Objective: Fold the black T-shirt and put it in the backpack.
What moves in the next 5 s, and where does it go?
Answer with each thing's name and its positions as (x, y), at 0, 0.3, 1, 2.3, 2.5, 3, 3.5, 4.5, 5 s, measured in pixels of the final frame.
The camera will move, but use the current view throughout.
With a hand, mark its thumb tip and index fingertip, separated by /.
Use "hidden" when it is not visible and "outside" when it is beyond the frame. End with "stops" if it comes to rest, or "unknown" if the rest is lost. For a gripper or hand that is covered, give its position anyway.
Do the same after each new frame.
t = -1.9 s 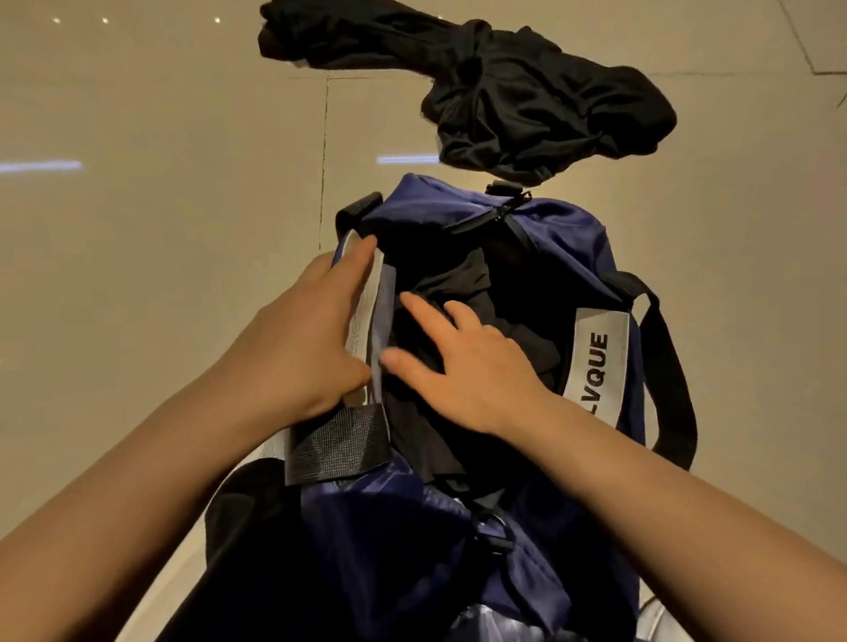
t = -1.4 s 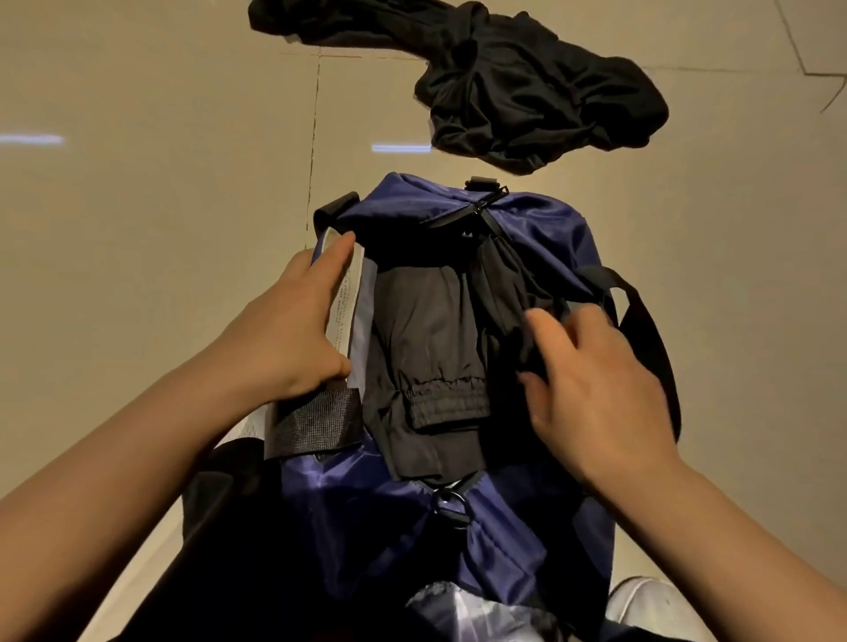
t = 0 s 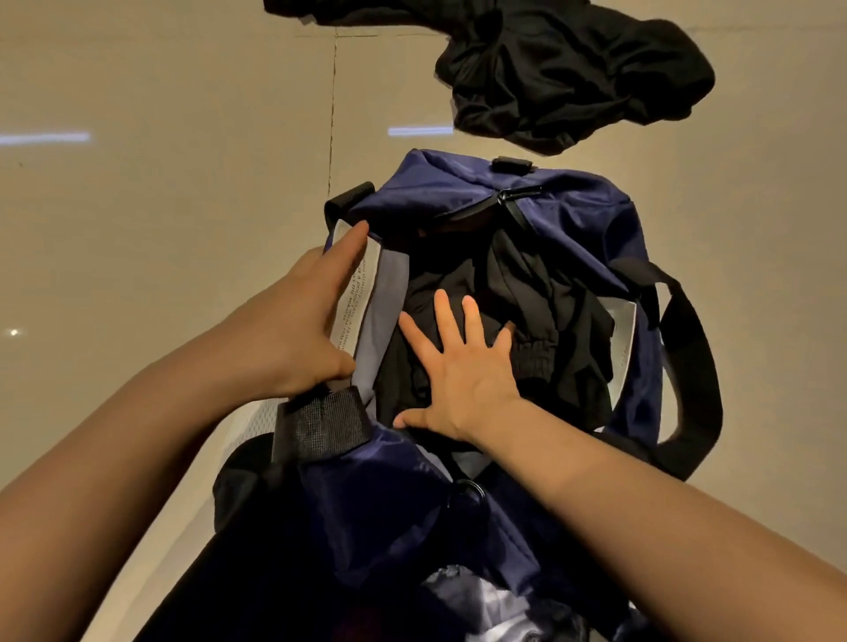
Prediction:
blue duffel backpack: (483, 390) (491, 392) (506, 370) (511, 342) (521, 336) (541, 332) (534, 334) (523, 355) (515, 381)
folded black T-shirt: (496, 344) (464, 351) (520, 344) (533, 312) (524, 318) (510, 328) (504, 334) (514, 348) (529, 344)
left hand: (355, 362)/(372, 206) (393, 308)/(399, 214) (474, 351)/(499, 332) (563, 348)/(598, 260) (570, 344)/(594, 275) (589, 341)/(582, 279) (574, 343)/(591, 251) (601, 365)/(594, 313) (550, 423)/(586, 354)
right hand: (393, 415)/(402, 307) (525, 324)/(508, 279) (666, 262)/(662, 227) (615, 220)/(570, 197) (630, 217)/(580, 191) (651, 241)/(610, 190) (666, 243)/(627, 187) (618, 288)/(592, 236) (650, 380)/(673, 282)

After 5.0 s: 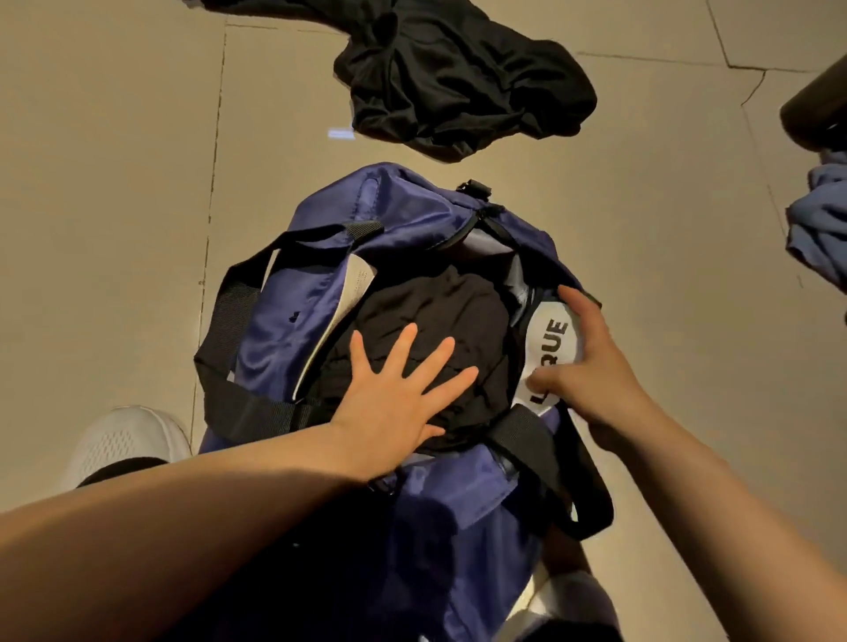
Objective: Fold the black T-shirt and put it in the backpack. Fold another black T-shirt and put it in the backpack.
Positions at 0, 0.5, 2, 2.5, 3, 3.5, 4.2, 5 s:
blue duffel backpack: (397, 390) (385, 394) (350, 326) (141, 210) outside outside stops
folded black T-shirt: (423, 351) (405, 345) hidden hidden hidden hidden hidden hidden
black T-shirt with reflective stripes: (457, 79) (457, 79) (457, 79) (457, 79) (457, 79) (457, 79) (457, 105) (393, 272)
left hand: (443, 430)/(473, 359) (417, 440)/(443, 356) (307, 352)/(303, 281) (53, 240)/(1, 160) outside (111, 191)/(115, 143) (307, 289)/(273, 202) (324, 322)/(330, 317)
right hand: (529, 384)/(550, 288) (456, 415)/(495, 317) (388, 330)/(393, 256) (131, 196)/(113, 123) outside (176, 133)/(178, 114) (423, 203)/(414, 177) (412, 401)/(389, 359)

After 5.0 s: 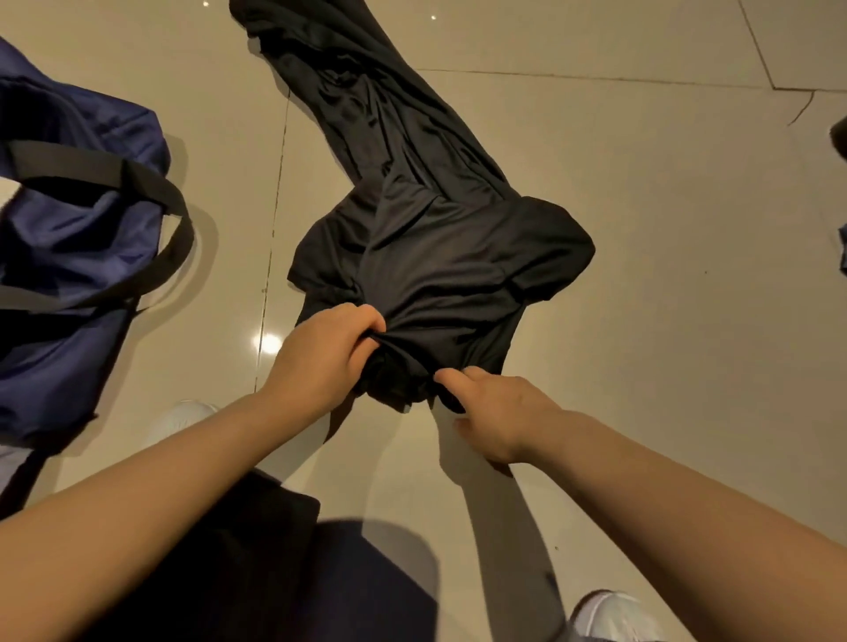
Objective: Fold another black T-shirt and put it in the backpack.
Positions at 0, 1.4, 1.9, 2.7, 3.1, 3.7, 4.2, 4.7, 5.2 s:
black T-shirt with reflective stripes: (437, 285) outside outside outside outside outside outside outside outside

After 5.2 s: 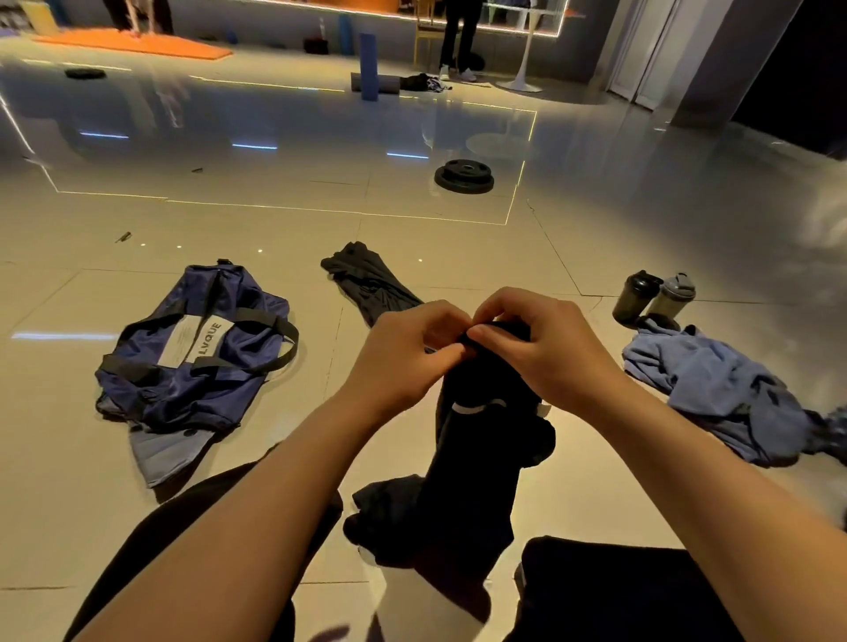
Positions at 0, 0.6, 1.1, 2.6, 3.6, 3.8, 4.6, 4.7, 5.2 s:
black T-shirt with reflective stripes: (470, 450) (440, 431) (469, 450) (450, 448) (453, 443) (458, 453) (450, 431) (450, 429) (436, 461)
left hand: (471, 347)/(477, 325) (419, 338)/(427, 329) (401, 379)/(453, 384) (327, 312)/(330, 300) (405, 360)/(409, 318) (496, 369)/(495, 323) (456, 318)/(451, 320) (449, 315)/(444, 317) (338, 358)/(343, 317)
right hand: (465, 322)/(464, 323) (515, 327)/(494, 328) (507, 336)/(499, 338) (568, 396)/(536, 386) (526, 335)/(538, 351) (463, 346)/(476, 363) (528, 354)/(525, 355) (520, 353)/(519, 354) (596, 408)/(554, 405)

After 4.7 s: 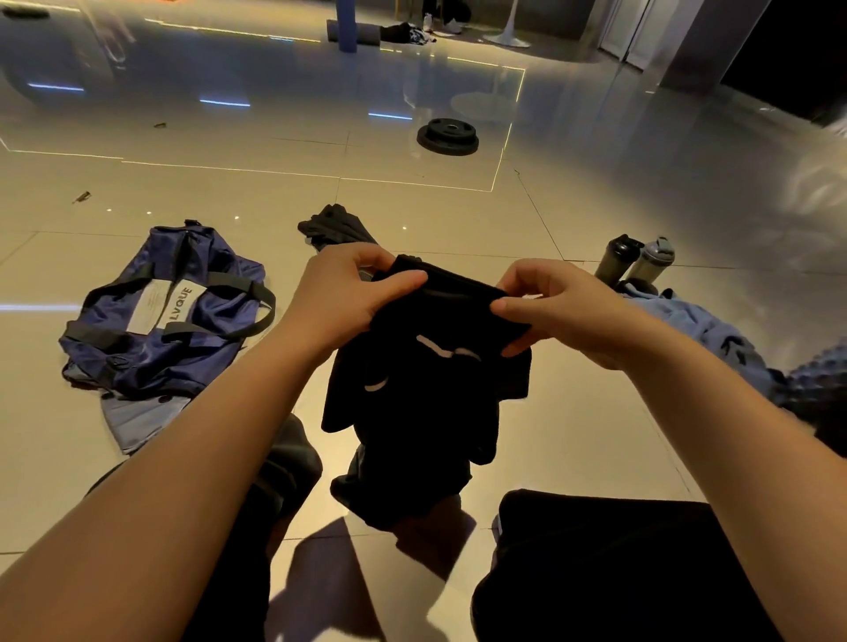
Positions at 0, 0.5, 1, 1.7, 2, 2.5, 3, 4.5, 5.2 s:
black T-shirt with reflective stripes: (423, 384) (409, 419) (607, 507) (433, 417) (429, 406) (429, 402) (436, 393) (438, 411) (427, 415)
left hand: (422, 267)/(417, 270) (307, 314)/(312, 271) (204, 65)/outside (379, 336)/(388, 297) (375, 351)/(384, 321) (397, 353)/(401, 323) (420, 346)/(416, 322) (436, 391)/(442, 353) (438, 403)/(456, 382)
right hand: (496, 307)/(494, 309) (570, 361)/(528, 359) outside (536, 371)/(528, 340) (499, 363)/(495, 341) (486, 392)/(485, 364) (499, 372)/(514, 359) (567, 385)/(575, 382) (533, 411)/(531, 396)

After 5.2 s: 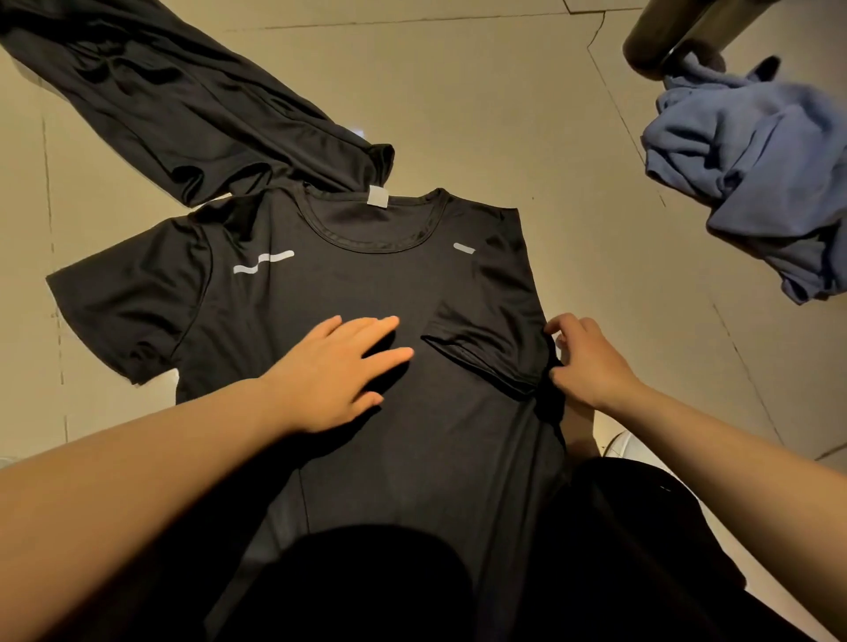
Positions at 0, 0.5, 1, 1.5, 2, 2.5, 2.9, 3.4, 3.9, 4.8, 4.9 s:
black T-shirt with reflective stripes: (364, 404) (370, 398) (363, 392) (369, 356) (324, 367) (371, 375) (364, 371) (364, 371) (373, 359) (346, 374) (351, 419)
left hand: (379, 402)/(408, 348) (410, 383)/(443, 337) (217, 271)/(215, 244) (117, 287)/(70, 279) (41, 251)/(34, 240) (161, 407)/(138, 368) (127, 368)/(130, 372) (166, 285)/(146, 286) (224, 241)/(227, 229) (127, 162)/(109, 149) (161, 264)/(150, 261)
right hand: (553, 367)/(545, 334) (573, 372)/(554, 351) (389, 356)/(381, 334) (224, 395)/(187, 349) (211, 346)/(203, 313) (285, 316)/(290, 274) (288, 345)/(271, 322) (336, 278)/(330, 267) (500, 233)/(499, 230) (527, 205)/(529, 175) (515, 280)/(506, 267)

